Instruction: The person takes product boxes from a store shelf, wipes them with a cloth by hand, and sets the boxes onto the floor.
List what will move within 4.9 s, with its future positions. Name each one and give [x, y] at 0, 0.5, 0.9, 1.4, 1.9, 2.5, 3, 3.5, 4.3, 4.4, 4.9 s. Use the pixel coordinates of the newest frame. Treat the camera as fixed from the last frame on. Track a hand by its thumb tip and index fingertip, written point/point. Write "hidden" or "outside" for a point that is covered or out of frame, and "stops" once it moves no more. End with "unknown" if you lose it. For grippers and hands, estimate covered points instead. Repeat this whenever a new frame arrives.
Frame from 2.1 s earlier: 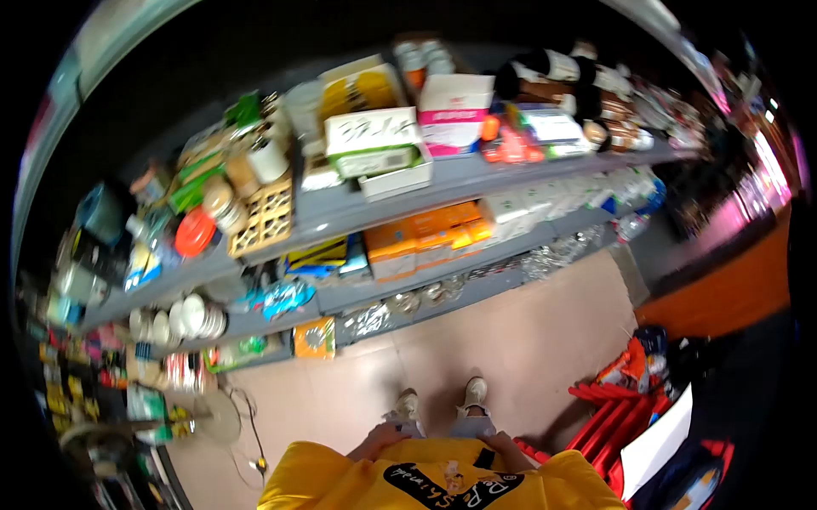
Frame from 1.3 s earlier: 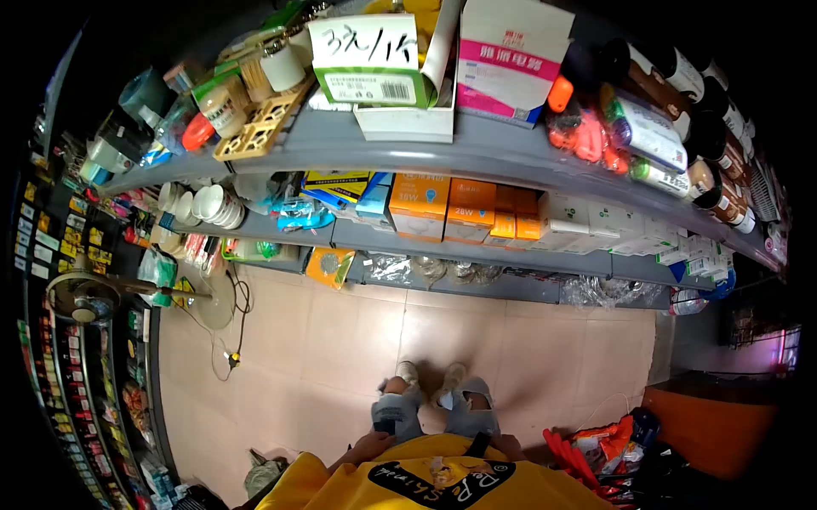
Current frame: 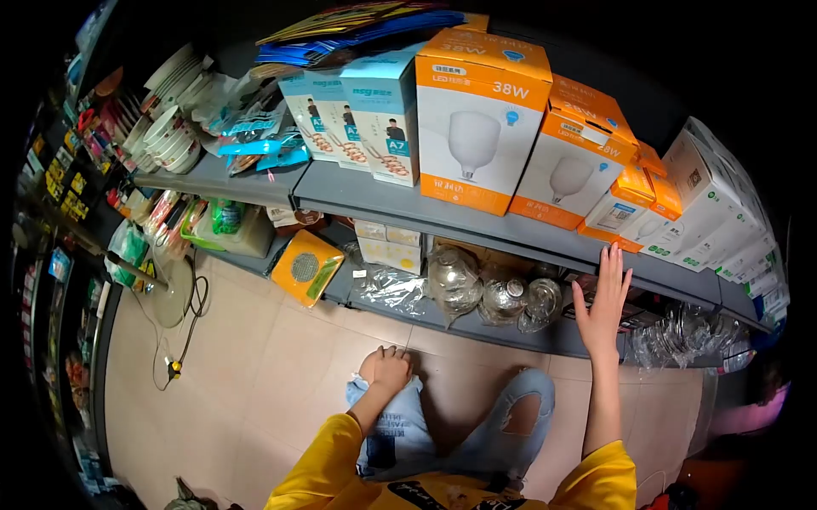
stack of red, yellow and blue glue trap boards: [351, 32] [351, 32] [351, 32] [351, 32] [351, 32] [351, 32] [342, 32] [334, 25] [344, 32] [346, 32] [350, 23]
left hand: [410, 366]/[404, 359] [388, 361]/[374, 346] [385, 284]/[381, 269] [318, 177]/[312, 159] [254, 179]/[258, 164] [181, 176]/[187, 159] [276, 20]/[286, 41] [239, 54]/[254, 59] [254, 43]/[276, 62] [264, 35]/[279, 62] [270, 21]/[291, 35]
right hand: [581, 284]/[608, 249] [578, 287]/[614, 255] [584, 302]/[621, 265] [670, 300]/[675, 317] [593, 266]/[595, 249] outside outside outside [371, 14]/[413, 14] [378, 13]/[415, 12] [378, 24]/[433, 13]

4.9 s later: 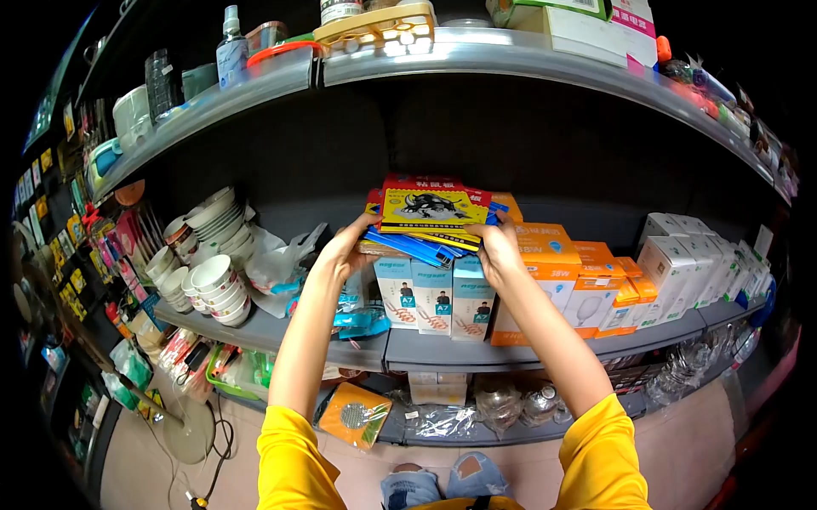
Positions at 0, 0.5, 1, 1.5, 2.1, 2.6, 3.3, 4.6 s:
stack of red, yellow and blue glue trap boards: [429, 214] [425, 208] [409, 258] [261, 363] [205, 326] [292, 250] [310, 255] [314, 263]
left hand: [377, 210]/[387, 223] [380, 218]/[384, 221] [366, 319]/[354, 294] [250, 438]/[239, 414] [191, 387]/[190, 378] [278, 285]/[274, 284] [307, 260]/[300, 267] [369, 405]/[376, 373]
right hand: [469, 226]/[493, 209] [469, 222]/[486, 198] [464, 258]/[488, 216] [301, 366]/[317, 306] [244, 325]/[252, 299] [339, 260]/[340, 252] [343, 285]/[357, 270] [404, 411]/[410, 366]

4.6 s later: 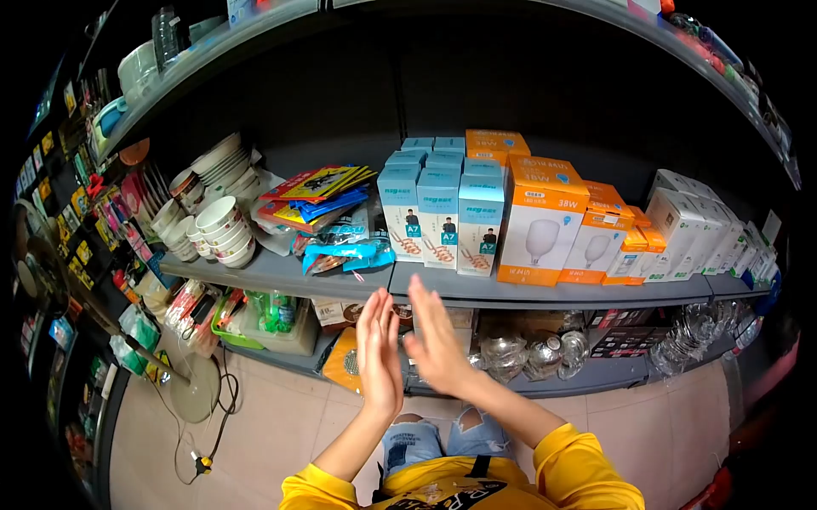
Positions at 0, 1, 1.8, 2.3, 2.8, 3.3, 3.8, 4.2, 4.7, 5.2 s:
left hand: [368, 326]/[378, 295] [404, 397]/[417, 388] [391, 268]/[387, 259] [382, 261]/[380, 263] [389, 270]/[389, 253] [447, 404]/[447, 388] [481, 406]/[484, 397] [556, 402]/[562, 390] [688, 328]/[698, 311] [687, 308]/[692, 281]
right hand: [405, 335]/[413, 287] [488, 453]/[504, 449] [519, 478]/[520, 485] [515, 480]/[516, 485] [541, 499]/[537, 501] outside [592, 496]/[589, 497] [623, 495]/[619, 498] [667, 453]/[659, 461] [746, 364]/[743, 368]

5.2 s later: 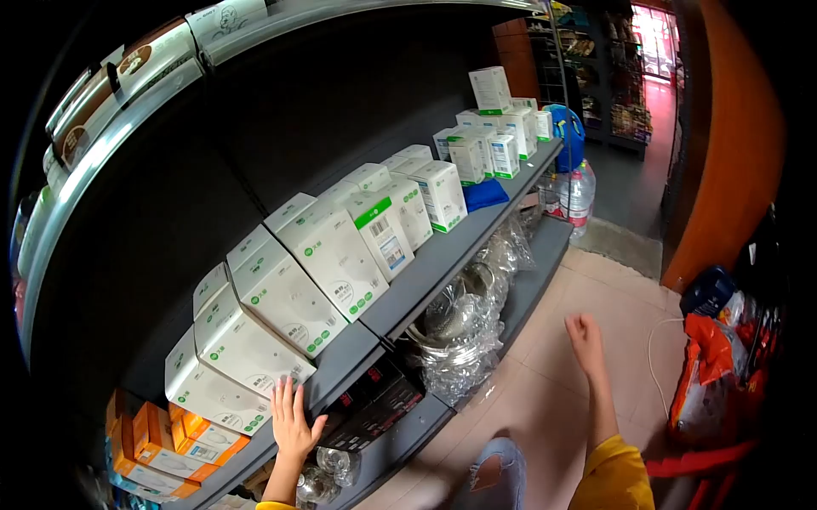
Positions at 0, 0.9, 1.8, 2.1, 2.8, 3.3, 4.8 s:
dark blue cloth: [484, 195] [532, 155] [356, 459] outside outside outside [394, 475]
left hand: [326, 415]/[299, 386] [323, 414]/[294, 386] [265, 481]/[255, 454] outside outside outside outside
right hand: [568, 321]/[570, 326] [538, 148]/[556, 143] [324, 453]/[325, 429] outside outside outside [384, 470]/[395, 467]

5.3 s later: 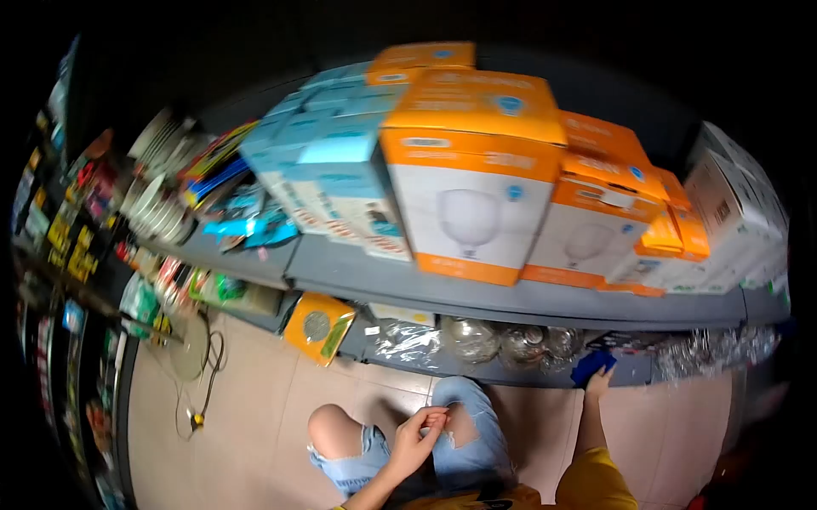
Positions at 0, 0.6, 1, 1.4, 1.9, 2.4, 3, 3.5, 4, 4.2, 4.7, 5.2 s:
dark blue cloth: [592, 367] [637, 387] [635, 446] [599, 501] [582, 489] [404, 414] [469, 447] [392, 437] [397, 456] [403, 464] [387, 488] [385, 479]
light blue and white A7 bulb box: [278, 178] [278, 178] [278, 178] [278, 178] [278, 178] [278, 178] [280, 175] [276, 174] [268, 182] [260, 191] [253, 227] [189, 288]
left hand: [440, 418]/[442, 410] [280, 324]/[275, 311] [258, 250]/[260, 242] [274, 242]/[274, 241] [282, 239]/[276, 237] [251, 200]/[244, 162] [280, 177]/[274, 135] [276, 173]/[269, 135] [273, 196]/[251, 144] [270, 217]/[237, 152] [268, 261]/[236, 196] [206, 314]/[153, 254]
right hand: [602, 364]/[611, 365] [656, 389]/[647, 388] [654, 457]/[653, 440] outside/[623, 501] outside/[617, 482] [423, 400]/[424, 387] [496, 438]/[492, 431] [415, 426]/[414, 425] [419, 450]/[418, 448] [421, 461]/[421, 453] [400, 489]/[401, 478] [396, 482]/[399, 463]

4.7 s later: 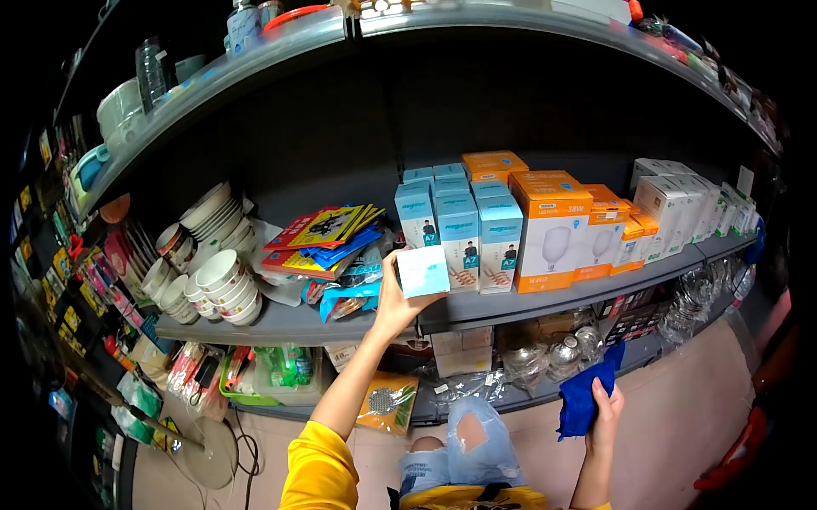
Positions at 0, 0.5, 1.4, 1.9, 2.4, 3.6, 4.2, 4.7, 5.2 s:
dark blue cloth: [587, 394] [577, 401] [497, 415] [467, 402] [391, 426] [404, 413] [402, 411] [421, 377] [386, 415]
light blue and white A7 bulb box: [423, 273] [418, 306] [386, 432] [399, 439] [403, 448] [393, 434] [393, 423] [404, 434] [362, 405]
left hand: [445, 293]/[405, 250] [434, 325]/[388, 276] [403, 442]/[356, 406] [412, 447]/[371, 410] [404, 448]/[377, 411] [426, 455]/[378, 399] [427, 443]/[388, 392] [368, 414]/[388, 393] [327, 382]/[347, 365]
right hand: [597, 380]/[591, 381] [588, 388]/[578, 385] [498, 411]/[496, 400] [471, 402]/[472, 386] [409, 456]/[378, 423] [416, 442]/[390, 409] [412, 435]/[390, 419] [443, 361]/[400, 357] [399, 446]/[371, 419]

